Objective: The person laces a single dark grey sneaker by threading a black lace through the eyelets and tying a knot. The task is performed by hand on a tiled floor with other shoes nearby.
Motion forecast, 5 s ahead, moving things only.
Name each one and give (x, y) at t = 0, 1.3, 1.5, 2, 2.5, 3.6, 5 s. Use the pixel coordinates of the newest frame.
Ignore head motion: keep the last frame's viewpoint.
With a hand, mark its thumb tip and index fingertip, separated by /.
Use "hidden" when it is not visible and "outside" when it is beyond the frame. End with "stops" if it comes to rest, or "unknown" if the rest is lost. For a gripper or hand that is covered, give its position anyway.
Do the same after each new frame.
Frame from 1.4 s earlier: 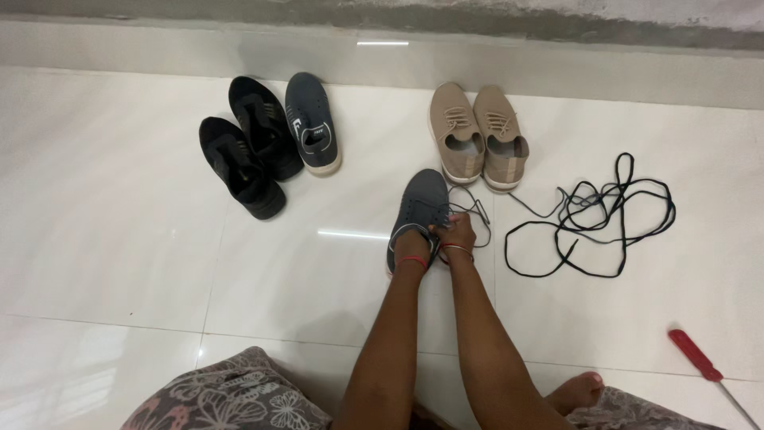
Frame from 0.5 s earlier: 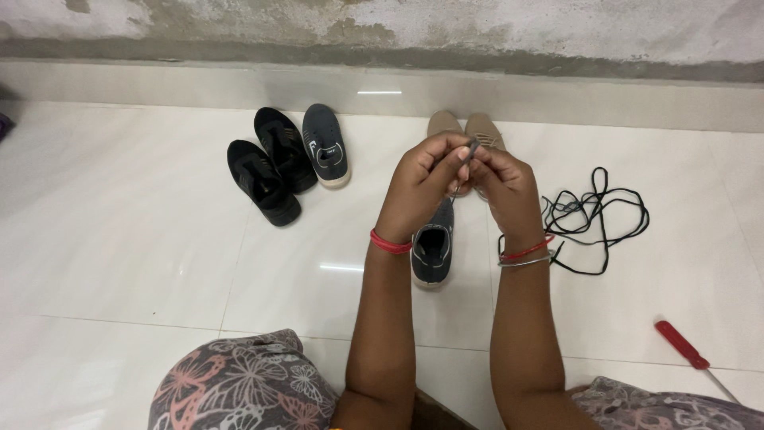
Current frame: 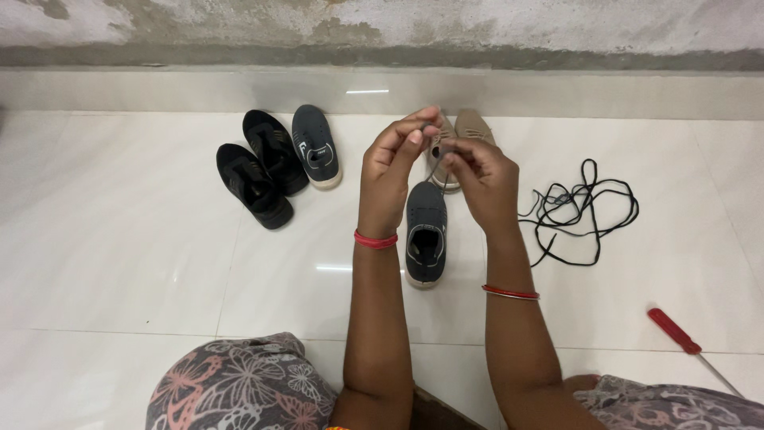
dark grey sneaker: (426, 234) (431, 228) (434, 228) (432, 229) (432, 229) (434, 225) (447, 218)
dark shoelace of the grey sneaker: (434, 165) (476, 219) (478, 210) (478, 255) (441, 208) (432, 223) (442, 223)
left hand: (418, 132)/(434, 126) (425, 217)/(412, 223) (417, 220)/(406, 229) (413, 225)/(408, 230) (436, 190)/(439, 193) (425, 235)/(420, 223) (434, 232)/(437, 230)
right hand: (452, 156)/(446, 144) (551, 122)/(517, 134) (577, 107)/(534, 126) (456, 156)/(452, 156) (443, 188)/(448, 179) (430, 241)/(423, 245) (447, 235)/(443, 229)

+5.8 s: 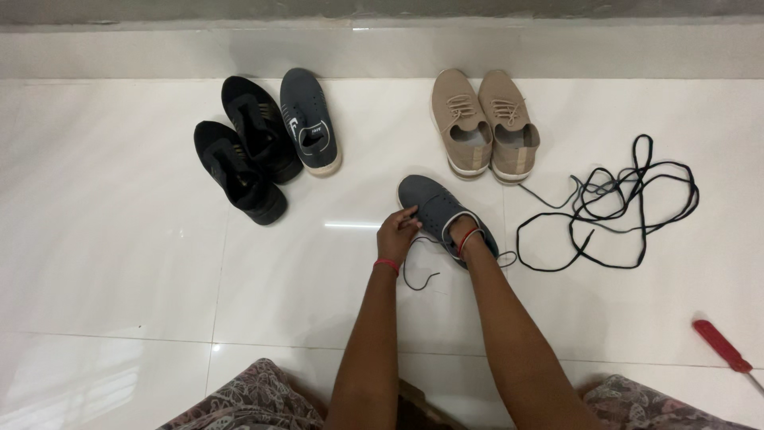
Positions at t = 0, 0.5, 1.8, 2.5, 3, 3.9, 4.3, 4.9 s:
dark grey sneaker: (444, 220) (441, 221) (423, 270) (420, 213) (420, 222) (421, 219) (421, 215) (423, 295)
dark shoelace of the grey sneaker: (419, 240) (419, 238) (484, 197) (450, 227) (438, 223) (442, 222) (451, 207) (467, 204)
left hand: (418, 226)/(415, 209) (412, 216)/(412, 216) (452, 172)/(457, 162) (420, 236)/(418, 222) (430, 233)/(436, 238) (433, 224)/(431, 217) (424, 228)/(420, 229) (463, 224)/(465, 223)
right hand: (447, 218)/(439, 217) (445, 227)/(438, 220) (605, 173)/(604, 138) (485, 182)/(490, 169) (443, 203)/(448, 195) (444, 211)/(448, 193) (437, 242)/(455, 222) (468, 207)/(475, 188)

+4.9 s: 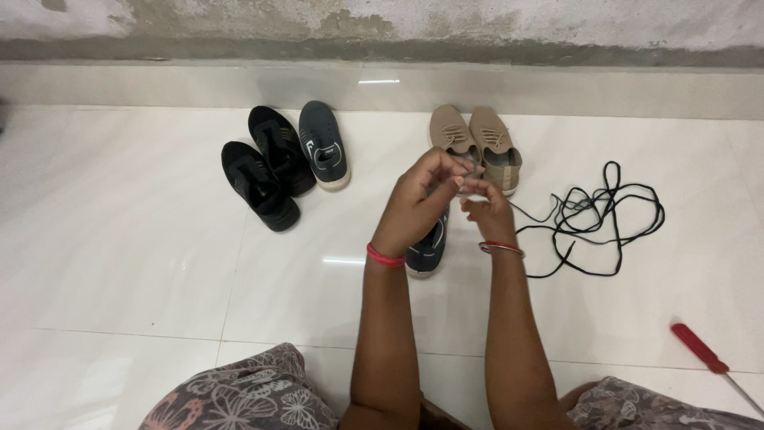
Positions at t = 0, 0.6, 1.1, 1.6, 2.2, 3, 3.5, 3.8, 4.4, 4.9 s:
dark grey sneaker: (430, 235) (428, 220) (430, 226) (442, 238) (443, 235) (443, 235) (443, 235) (443, 235) (443, 229) (443, 225)
dark shoelace of the grey sneaker: (462, 185) (464, 212) (454, 224) (441, 224) (450, 239) (438, 232) (440, 224) stops
left hand: (459, 179)/(461, 178) (434, 216)/(414, 189) (407, 234)/(406, 230) (443, 223)/(426, 240) (402, 249)/(391, 261) (422, 212)/(424, 223) (418, 217)/(427, 206) (426, 209)/(427, 206) (431, 228)/(428, 215) (430, 236)/(430, 231)
right hand: (463, 199)/(468, 185) (520, 163)/(508, 166) (502, 162)/(497, 165) (434, 251)/(453, 236) (471, 193)/(470, 199) (428, 225)/(425, 220) (448, 219)/(449, 195) (440, 219)/(440, 216) (432, 246)/(430, 250) (433, 252)/(433, 252)

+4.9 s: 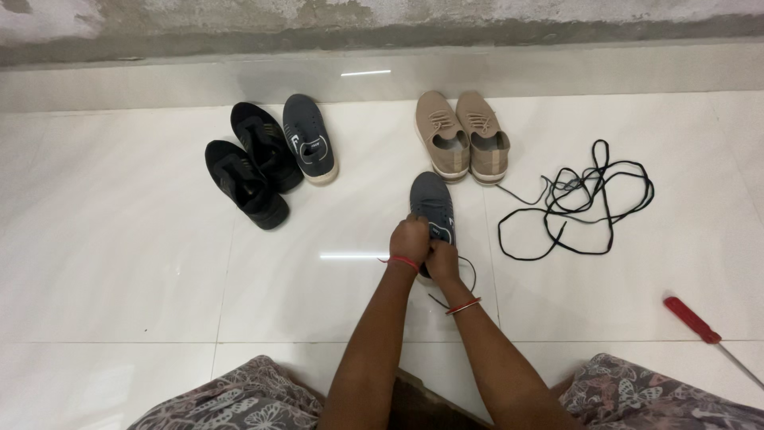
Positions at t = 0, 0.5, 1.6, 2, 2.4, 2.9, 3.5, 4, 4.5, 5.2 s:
dark grey sneaker: (433, 221) (444, 215) (437, 232) (431, 235) (431, 237) (430, 241) (429, 242) (424, 243) (433, 250) (412, 233)
dark shoelace of the grey sneaker: (432, 217) (437, 213) (423, 223) (419, 225) (420, 226) (419, 230) (416, 231) (385, 207) (465, 164) (449, 195)
left hand: (421, 233)/(420, 228) (442, 232)/(439, 231) (409, 230)/(410, 221) (411, 235)/(409, 224) (411, 231)/(409, 224) (406, 233)/(408, 230) (405, 232)/(408, 230) (359, 197)/(363, 195) (456, 157)/(457, 144) (409, 242)/(410, 233)
right hand: (426, 248)/(426, 248) (455, 222)/(451, 214) (434, 236)/(427, 224) (429, 228)/(427, 225) (430, 231)/(426, 230) (426, 233)/(422, 232) (429, 244)/(423, 234) (430, 250)/(428, 249) (494, 155)/(470, 149) (536, 152)/(541, 147)

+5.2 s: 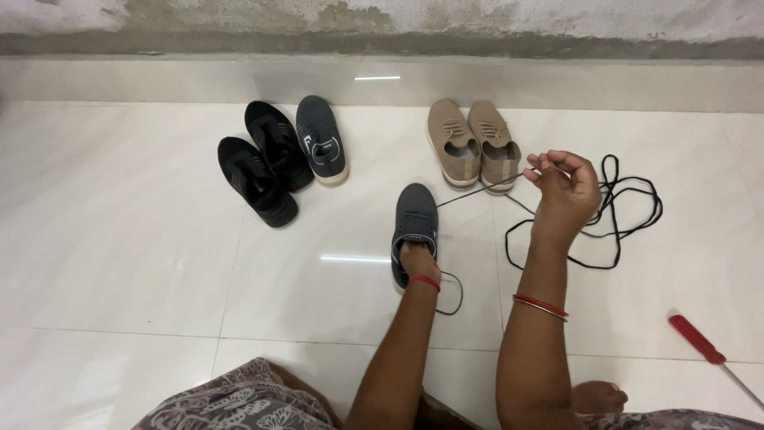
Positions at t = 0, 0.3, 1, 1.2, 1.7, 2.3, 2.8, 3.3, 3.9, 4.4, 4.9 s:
dark grey sneaker: (415, 235) (410, 232) (416, 235) (416, 233) (418, 233) (418, 233) (425, 229) (438, 232) (438, 254) (438, 254) (434, 242)
dark shoelace of the grey sneaker: (458, 197) (443, 226) (434, 215) (434, 213) (432, 215) (431, 220) (445, 229) (438, 218) (461, 239) (455, 234) (447, 243)
left hand: (412, 245)/(414, 236) (411, 243)/(411, 231) (423, 246)/(426, 237) (424, 247)/(426, 238) (425, 246)/(425, 235) (429, 239)/(430, 228) (432, 243)/(431, 241) (412, 192)/(418, 194) (440, 219)/(443, 222) (452, 204)/(456, 208) (439, 255)/(443, 256)
right hand: (546, 159)/(551, 154) (472, 196)/(471, 188) (437, 217)/(436, 212) (436, 213)/(436, 209) (438, 216)/(433, 214) (432, 223)/(429, 220) (440, 256)/(451, 232) (453, 236)/(464, 228) (466, 241)/(464, 246) (458, 247)/(462, 232) (442, 250)/(451, 232)

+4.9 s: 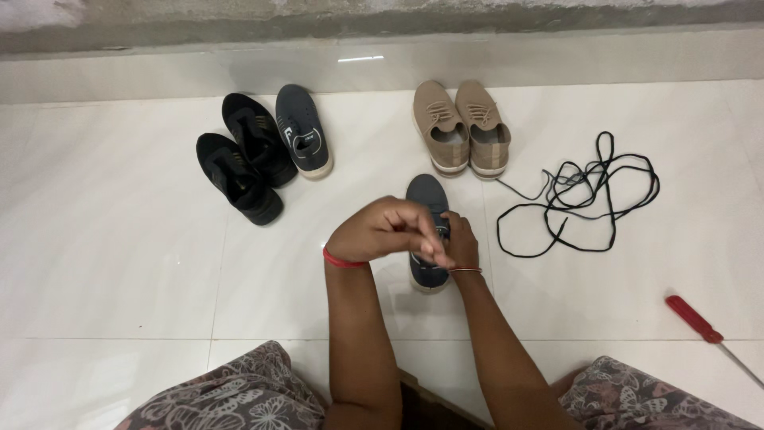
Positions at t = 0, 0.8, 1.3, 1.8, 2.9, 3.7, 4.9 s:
dark shoelace of the grey sneaker: (438, 233) (434, 217) (435, 218) (432, 217) (438, 215) (442, 217) (463, 225)
left hand: (430, 246)/(434, 247) (429, 213)/(426, 207) (431, 209)/(429, 208) (432, 206)/(422, 215) (428, 214)/(425, 215) (423, 212)/(410, 198) (447, 223)/(433, 240)
right hand: (440, 236)/(449, 216) (447, 240)/(449, 217) (447, 241)/(449, 218) (442, 239)/(449, 212) (453, 213)/(455, 210) (456, 215)/(459, 219) (473, 216)/(482, 219)

